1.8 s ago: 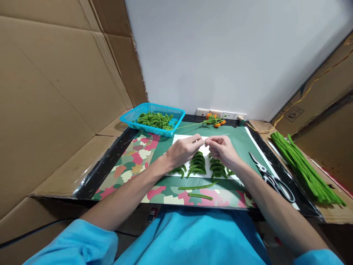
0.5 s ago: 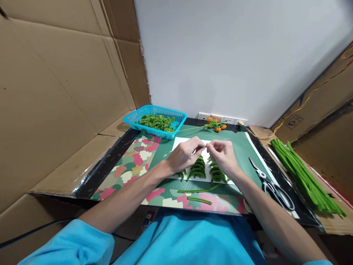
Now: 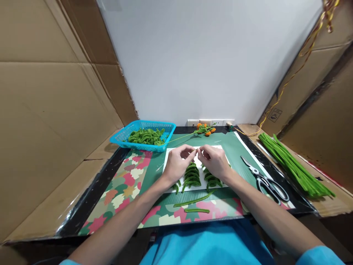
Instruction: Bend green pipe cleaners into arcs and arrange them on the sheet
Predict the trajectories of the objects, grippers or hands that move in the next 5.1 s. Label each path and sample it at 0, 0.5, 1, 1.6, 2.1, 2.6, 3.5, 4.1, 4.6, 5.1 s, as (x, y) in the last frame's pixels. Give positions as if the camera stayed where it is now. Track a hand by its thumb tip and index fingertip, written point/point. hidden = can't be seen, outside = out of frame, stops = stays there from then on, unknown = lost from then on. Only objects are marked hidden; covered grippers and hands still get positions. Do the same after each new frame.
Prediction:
short green pipe cleaner: (197, 149) (198, 150) (198, 150) (197, 154) (195, 154) (192, 149) (195, 152) (197, 154) (207, 154) (207, 157)
left hand: (198, 151)/(197, 152) (201, 152)/(201, 154) (199, 151)/(199, 154) (201, 156)/(194, 161) (197, 155)/(192, 162) (193, 150)/(190, 152) (192, 154)/(192, 155) (194, 156)/(197, 154) stops
right hand: (199, 150)/(200, 156) (200, 150)/(203, 156) (199, 150)/(200, 153) (199, 153)/(201, 161) (197, 153)/(201, 162) (213, 146)/(210, 137) (200, 153)/(199, 158) (201, 153)/(198, 154) (209, 154)/(206, 154) (209, 152)/(205, 156)

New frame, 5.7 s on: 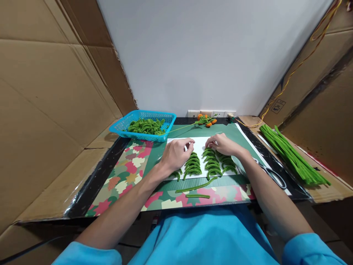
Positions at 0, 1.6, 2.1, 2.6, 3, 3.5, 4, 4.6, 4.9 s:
left hand: (192, 144)/(196, 144) (253, 264)/(226, 240) unknown
right hand: (211, 144)/(206, 149) (210, 138)/(204, 138) (209, 136)/(204, 138) (226, 123)/(223, 126) (274, 115)/(271, 118) (269, 136)/(268, 131) (276, 137)/(272, 132) (280, 137)/(277, 133) (282, 135)/(279, 134)

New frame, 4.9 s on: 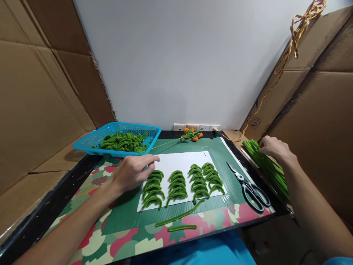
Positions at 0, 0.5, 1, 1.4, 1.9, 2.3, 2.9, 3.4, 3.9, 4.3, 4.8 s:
long green pipe cleaner: hidden (261, 140) (260, 121) (247, 124) (206, 141) (200, 143) (197, 149) (187, 160) (182, 160) stops
left hand: (152, 161)/(159, 161) (151, 162)/(157, 162) (152, 161)/(160, 160) (162, 161)/(170, 156) (163, 159)/(163, 159) (166, 159)/(163, 165) (170, 167)/(168, 162) (164, 161)/(165, 161) (162, 159)/(165, 155) (162, 160)/(167, 155) (166, 162)/(167, 161)
right hand: (263, 151)/(261, 150) (259, 142)/(265, 143) (259, 126)/(255, 128) (231, 132)/(232, 128) (205, 138)/(202, 143) (198, 144)/(198, 142) (194, 147)/(197, 139) (194, 160)/(181, 145) (194, 162)/(176, 152) stops

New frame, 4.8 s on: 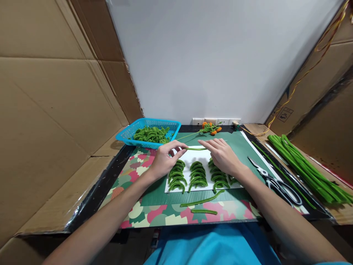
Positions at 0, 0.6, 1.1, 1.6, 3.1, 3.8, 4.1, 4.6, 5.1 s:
long green pipe cleaner: (200, 149) (202, 142) (202, 140) (202, 140) (201, 140) (200, 142) (198, 144) (195, 153) (195, 156)
left hand: (187, 150)/(188, 149) (187, 150)/(184, 148) (186, 146)/(183, 146) (183, 141)/(183, 144) (183, 143)/(183, 146) (182, 143)/(181, 145) (186, 147)/(185, 148) (196, 154)/(195, 155) (196, 157)/(195, 160)
right hand: (213, 151)/(198, 141) (214, 138)/(210, 131) (212, 143)/(211, 133) (211, 143)/(210, 132) (213, 142)/(216, 136) (209, 145)/(212, 137) (206, 149)/(203, 140) (206, 154)/(195, 152) (208, 154)/(196, 156)

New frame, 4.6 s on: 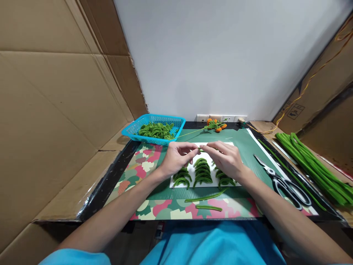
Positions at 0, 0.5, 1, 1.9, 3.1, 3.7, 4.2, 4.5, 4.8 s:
long green pipe cleaner: (200, 149) (200, 152) (202, 148) (202, 150) (201, 154) (212, 152) (212, 151) (204, 150) (201, 150)
left hand: (202, 150)/(200, 150) (201, 153)/(200, 155) (201, 150)/(199, 150) (200, 149)/(198, 146) (200, 152)/(197, 153) (209, 163)/(207, 165) (206, 163)/(206, 161) (204, 156)/(203, 145) (202, 151)/(199, 148)
right hand: (211, 150)/(200, 147) (214, 150)/(201, 152) (212, 149)/(201, 148) (207, 150)/(201, 149) (210, 154)/(202, 153) (214, 145)/(209, 141) (214, 145)/(208, 140) (212, 150)/(202, 148) (206, 154)/(198, 147)

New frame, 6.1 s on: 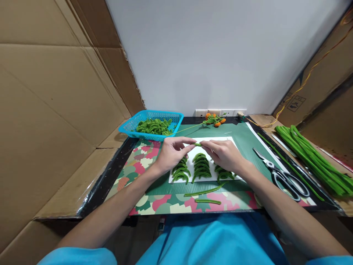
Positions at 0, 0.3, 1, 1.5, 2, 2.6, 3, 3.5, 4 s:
long green pipe cleaner: (198, 145) (198, 144) (197, 144) (199, 137) (200, 134) stops
left hand: (197, 146)/(196, 143) (196, 145)/(195, 141) (194, 143)/(194, 143) (186, 134)/(183, 133) (186, 135)/(183, 134) stops
right hand: (204, 147)/(200, 148) (204, 146)/(200, 146) (203, 147)/(200, 147) (207, 144)/(206, 135) (215, 136)/(215, 130) (217, 134)/(221, 131) (218, 136)/(221, 132) (221, 133)/(223, 131) (221, 131)/(225, 130)

